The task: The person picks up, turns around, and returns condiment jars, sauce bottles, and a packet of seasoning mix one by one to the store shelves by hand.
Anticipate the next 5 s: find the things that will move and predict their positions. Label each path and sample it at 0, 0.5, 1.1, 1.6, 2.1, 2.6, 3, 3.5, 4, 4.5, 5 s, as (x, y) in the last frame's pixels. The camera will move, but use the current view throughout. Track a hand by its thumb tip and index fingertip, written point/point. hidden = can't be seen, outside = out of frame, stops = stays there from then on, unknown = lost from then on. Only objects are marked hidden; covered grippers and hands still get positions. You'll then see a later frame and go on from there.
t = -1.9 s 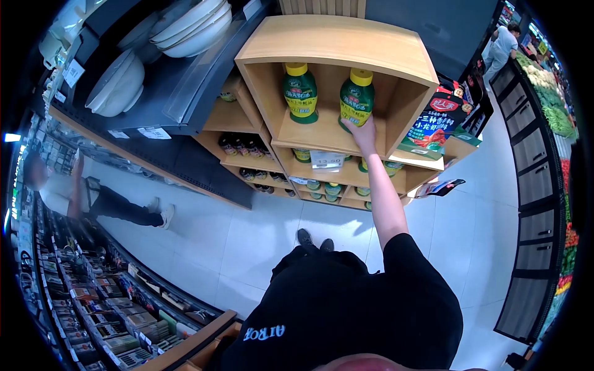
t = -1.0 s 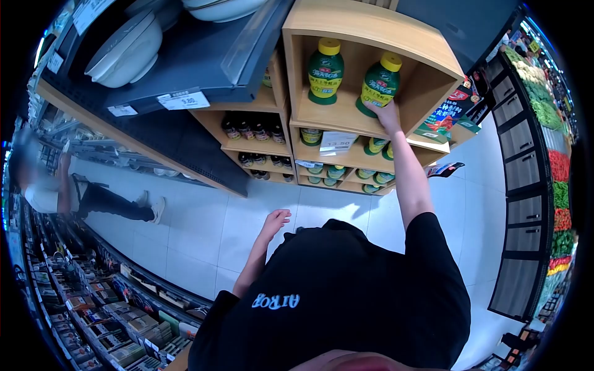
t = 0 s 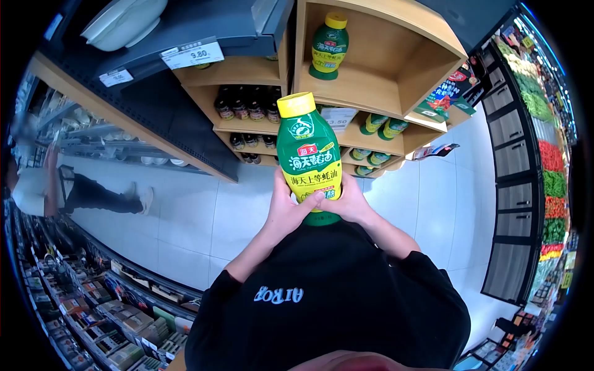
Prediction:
green oyster sauce bottle with yellow cap: (310, 160) (300, 155) (268, 170) (276, 179) (268, 163) (261, 165) (240, 193) (241, 203) (245, 189) (260, 174) (292, 144)
left hand: (321, 193)/(296, 161) (317, 193)/(278, 154) (280, 198)/(271, 156) (259, 211)/(285, 145) (235, 177)/(255, 158) (236, 181)/(241, 165) (196, 207)/(230, 179) (213, 202)/(232, 186) (212, 202)/(241, 172) (275, 184)/(260, 169) (324, 181)/(310, 153)
right hand: (314, 200)/(316, 174) (310, 194)/(313, 169) (315, 205)/(299, 192) (325, 232)/(296, 199) (297, 221)/(292, 190) (286, 225)/(279, 194) (282, 247)/(265, 208) (284, 250)/(271, 225) (283, 234)/(268, 188) (286, 209)/(297, 150) (308, 170)/(312, 131)

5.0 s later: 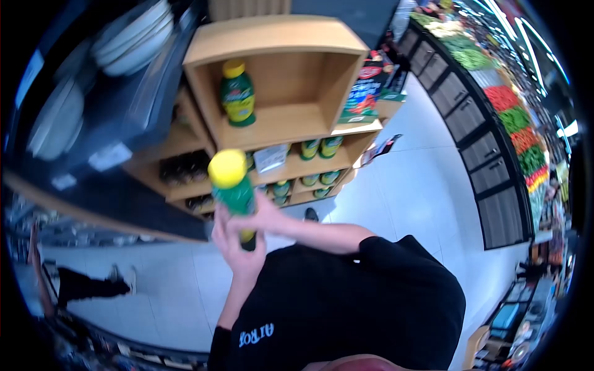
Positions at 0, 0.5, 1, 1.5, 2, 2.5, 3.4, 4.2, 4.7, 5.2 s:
green oyster sauce bottle with yellow cap: (235, 197) (248, 203) (260, 179) (291, 98) (282, 91) stops
left hand: (255, 231)/(230, 212) (259, 236)/(254, 222) (259, 226)/(235, 211) (248, 278)/(240, 279) (262, 301)/(262, 303) (251, 290)/(251, 291) (254, 277)/(254, 280) (284, 297)/(284, 300) (318, 293)/(313, 296) (319, 295)/(315, 295)
right hand: (233, 228)/(230, 189) (255, 193)/(232, 188) (260, 181)/(260, 160) (287, 96)/(297, 86) (280, 88)/(289, 77) (282, 89)/(286, 78) (382, 296)/(385, 303) (376, 258)/(379, 258) (383, 225)/(384, 227) (372, 240)/(374, 241)

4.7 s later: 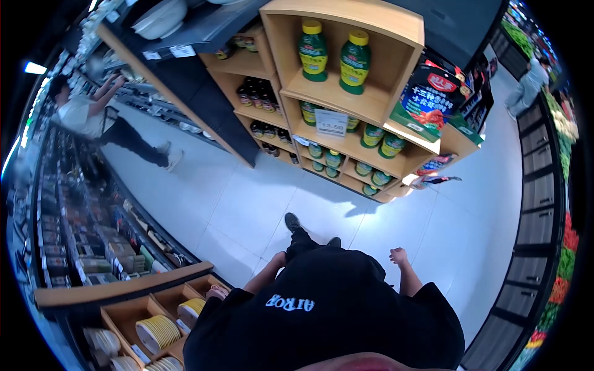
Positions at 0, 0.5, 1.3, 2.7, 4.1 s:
left hand: (291, 259)/(286, 259) (289, 261)/(288, 258) (293, 253)/(289, 251) (283, 205)/(284, 207) (283, 237)/(282, 236)
right hand: (389, 251)/(390, 254) (372, 257)/(373, 260) (378, 269)/(379, 272) (363, 257)/(364, 262) (456, 92)/(453, 91)

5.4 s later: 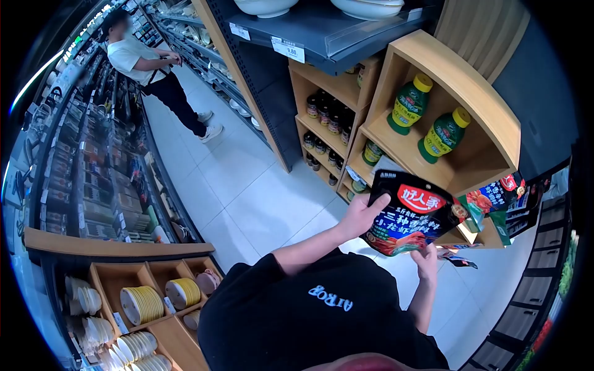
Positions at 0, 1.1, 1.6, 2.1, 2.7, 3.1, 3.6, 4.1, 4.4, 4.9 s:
black and blue crayfish seasoning packet: (408, 215) (389, 216) (379, 211) (388, 201) (367, 172) (371, 187) (371, 191) (386, 193) (383, 196) (381, 199)
left hand: (386, 199)/(392, 201) (372, 159)/(389, 171) (364, 148)/(375, 156) (346, 201)/(357, 201) (348, 224)/(350, 183) (325, 185)/(358, 189) (337, 190)/(361, 193) (337, 184)/(359, 195) (344, 178)/(358, 182) (344, 167)/(357, 173)
right hand: (413, 251)/(417, 235) (394, 246)/(392, 238) (394, 244)/(387, 240) (397, 239)/(391, 234) (346, 234)/(361, 212) (372, 221)/(390, 201) (370, 227)/(376, 214) (386, 230)/(393, 220) (385, 231)/(393, 221) (381, 231)/(389, 220)

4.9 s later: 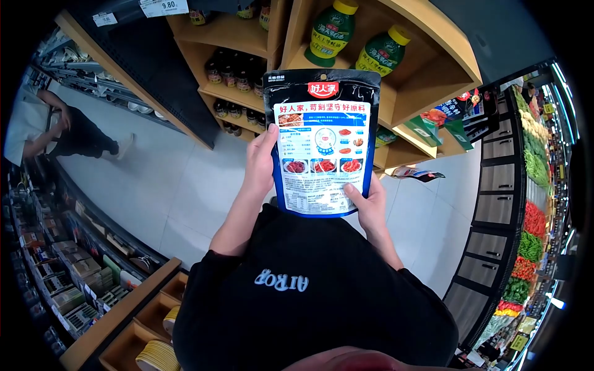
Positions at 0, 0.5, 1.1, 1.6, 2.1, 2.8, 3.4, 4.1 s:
black and blue crayfish seasoning packet: (322, 142) (344, 131) (335, 131) (372, 154) (399, 161) (397, 125) (416, 149) (451, 175)
left hand: (272, 127)/(292, 127) (288, 149)/(305, 154) (279, 124)/(292, 122) (332, 105)/(343, 110) (380, 107)/(384, 117) (354, 104)/(368, 106) (371, 153)/(379, 156) (422, 167)/(426, 175)
right hand: (347, 186)/(350, 169) (366, 175)/(370, 161) (358, 175)/(360, 160) (384, 203)/(389, 185) (405, 213)/(407, 198) (414, 172)/(405, 166) (431, 186)/(419, 181) (457, 212)/(447, 204)

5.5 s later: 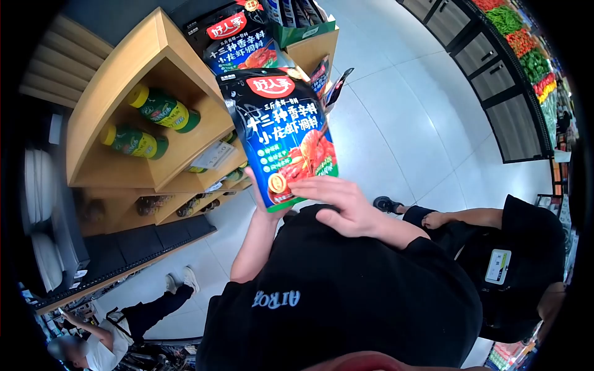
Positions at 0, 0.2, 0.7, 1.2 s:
black and blue crayfish seasoning packet: (283, 136) (284, 140) (308, 81) (240, 43)
left hand: (243, 172)/(285, 145) (237, 170)/(290, 145) (255, 179)/(273, 176) (269, 272)/(272, 277)
right hand: (317, 208)/(305, 183) (341, 159)/(347, 135) (330, 103)/(329, 102) (259, 52)/(258, 52)

